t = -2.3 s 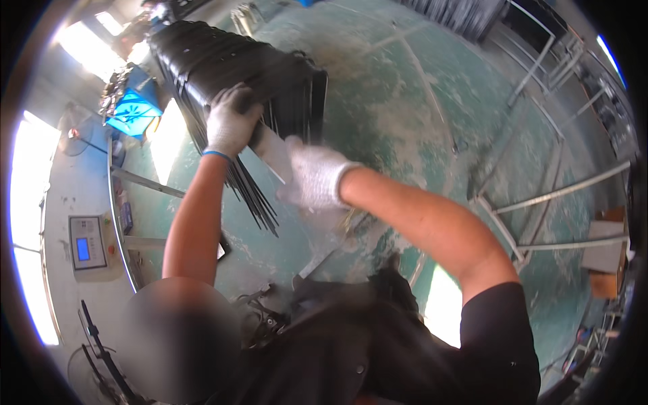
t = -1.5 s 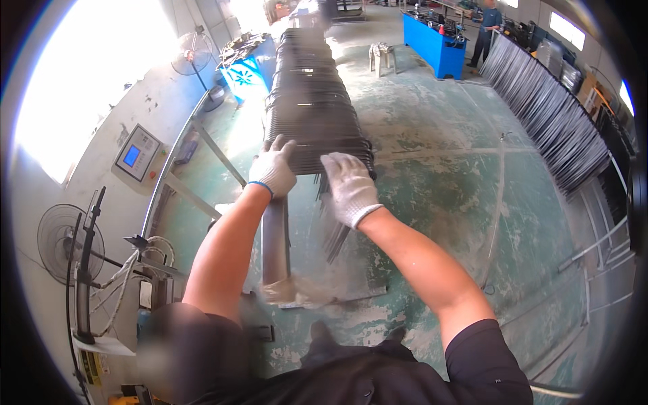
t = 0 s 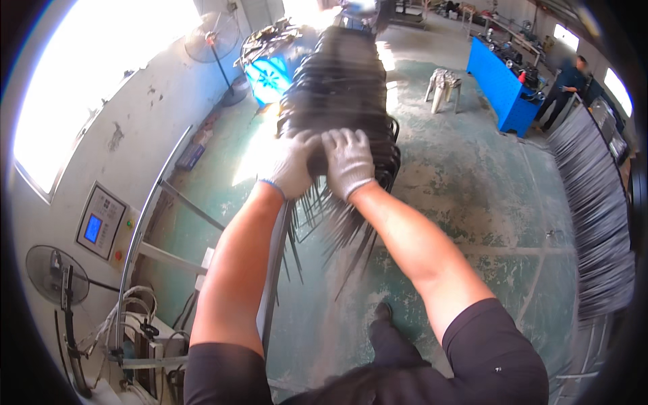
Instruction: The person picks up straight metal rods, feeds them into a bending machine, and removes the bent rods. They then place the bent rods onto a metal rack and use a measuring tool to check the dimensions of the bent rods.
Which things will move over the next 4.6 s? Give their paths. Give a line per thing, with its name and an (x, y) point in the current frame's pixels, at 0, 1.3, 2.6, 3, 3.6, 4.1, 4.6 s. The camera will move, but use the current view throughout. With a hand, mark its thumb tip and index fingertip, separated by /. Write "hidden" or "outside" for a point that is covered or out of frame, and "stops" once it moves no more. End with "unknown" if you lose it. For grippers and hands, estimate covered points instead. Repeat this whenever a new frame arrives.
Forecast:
large stack of bent black rods: (337, 106) (345, 57) (335, 121) (335, 121) hidden hidden hidden
left hand: (308, 169)/(320, 136) (330, 81)/(335, 67) (407, 379)/(400, 381) outside outside unknown
right hand: (332, 166)/(327, 140) (346, 83)/(341, 68) (385, 227)/(387, 222) (328, 316)/(329, 310) outside outside outside

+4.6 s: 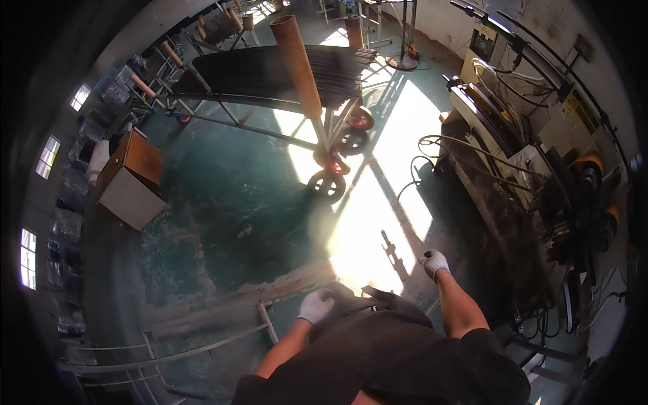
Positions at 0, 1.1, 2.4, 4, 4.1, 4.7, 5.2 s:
bundle of black metal rods: hidden hidden (289, 63) (485, 125) (490, 126) (549, 158) (559, 187)
left hand: (332, 299)/(329, 292) (339, 146)/(337, 147) (340, 96)/(339, 97) (456, 62)/(460, 66) (464, 63)/(468, 67) (484, 61)/(488, 66) (505, 107)/(505, 109)
right hand: (420, 259)/(426, 255) (330, 89)/(338, 83) (339, 76)/(343, 79) (525, 219)/(526, 213) (526, 219)/(528, 215) (580, 240)/(577, 242) (585, 242)/(582, 239)

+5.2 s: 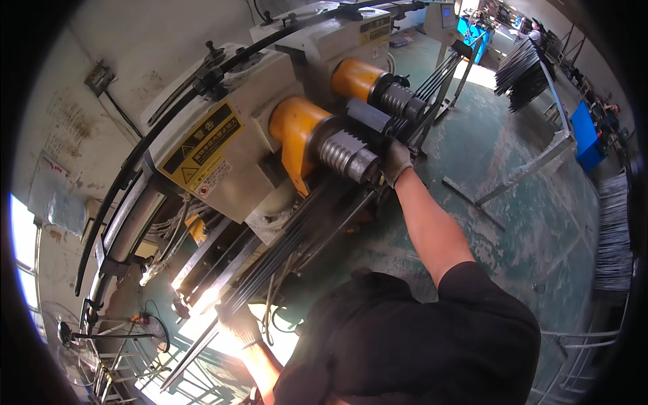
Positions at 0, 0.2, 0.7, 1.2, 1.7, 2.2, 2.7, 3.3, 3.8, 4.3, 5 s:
bundle of black metal rods: (329, 197) (331, 196) (343, 185) (344, 184) (333, 177) (262, 256) (209, 322) (256, 268) (326, 203) (343, 173) (343, 173)
left hand: (229, 298)/(229, 293) (246, 287)/(235, 283) (212, 301)/(213, 293) (261, 274)/(242, 269) (222, 293)/(227, 283) (222, 306)/(220, 291) (167, 369)/(168, 358) (163, 373)/(164, 356) (255, 328)/(261, 314) (302, 285)/(298, 283) (288, 310)/(291, 308)
right hand: (386, 131)/(376, 132) (386, 129)/(376, 133) (367, 138)/(366, 140) (369, 146)/(375, 146) (408, 153)/(397, 156) (422, 187)/(421, 187) (417, 254)/(418, 258) (389, 250)/(388, 253) (389, 223)/(393, 219) (403, 218)/(405, 220) (416, 247)/(420, 247)

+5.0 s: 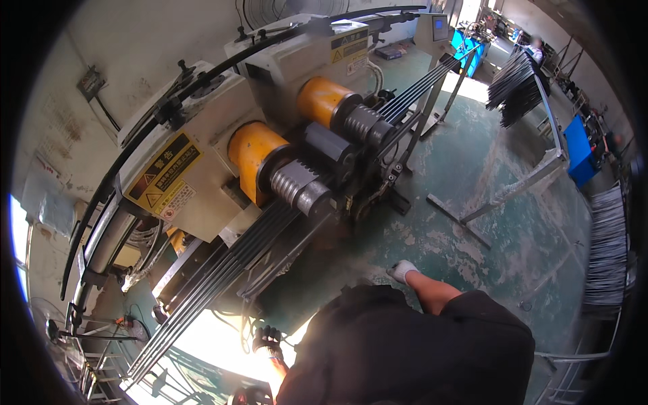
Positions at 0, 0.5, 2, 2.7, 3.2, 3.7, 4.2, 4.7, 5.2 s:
bundle of black metal rods: (299, 202) (299, 202) (336, 169) (336, 173) (338, 171) (334, 175) (336, 179) (333, 177) (418, 212)
left hand: (257, 329)/(261, 327) (221, 308)/(222, 302) (248, 76)/(229, 66) (243, 74)/(228, 66) (244, 72)/(224, 65) (205, 72)/(181, 67) (177, 83)/(161, 79) (175, 80)/(161, 82) (227, 257)/(181, 192)
right hand: (388, 271)/(394, 271) (367, 201)/(364, 201) (336, 139)/(341, 130) (332, 140)/(337, 130) (333, 138)/(336, 131) (333, 151)/(328, 156) (328, 156)/(325, 157) (323, 159)/(318, 160) (400, 178)/(393, 173)

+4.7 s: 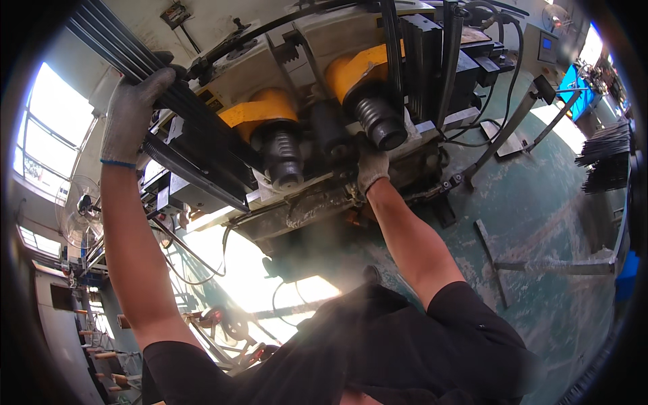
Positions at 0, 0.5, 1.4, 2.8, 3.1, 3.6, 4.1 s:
bundle of black metal rods: (339, 162) (360, 225) (607, 263) hidden hidden hidden hidden
left hand: (167, 69)/(171, 62) (132, 203)/(125, 164) (474, 284)/(474, 273) (284, 389)/(282, 385) (273, 392)/(273, 390) (247, 389)/(246, 388) (226, 399)/(228, 398)
right hand: (358, 140)/(354, 139) (410, 192)/(408, 183) (612, 266)/(615, 258) (391, 276)/(394, 268) (292, 303)/(292, 294) (182, 369)/(174, 357) (189, 373)/(186, 363)

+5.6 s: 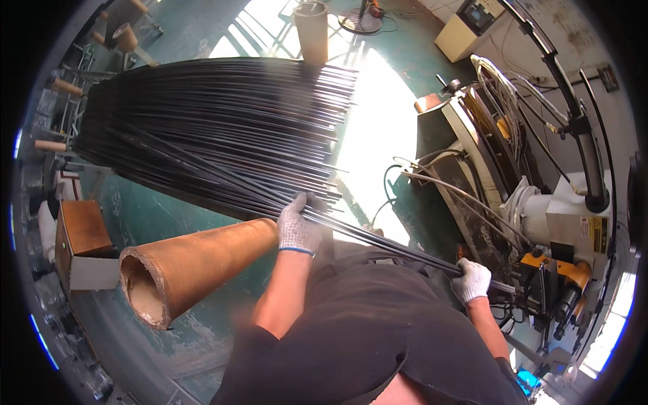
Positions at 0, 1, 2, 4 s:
bundle of black metal rods: (329, 223) (526, 285) (542, 278) (528, 239)
left hand: (301, 195)/(305, 194) (548, 203)/(552, 200) (541, 229)/(540, 223) (479, 94)/(487, 99)
right hand: (452, 269)/(462, 270) (516, 322)/(515, 318) (547, 295)/(545, 296) (473, 325)/(469, 326)

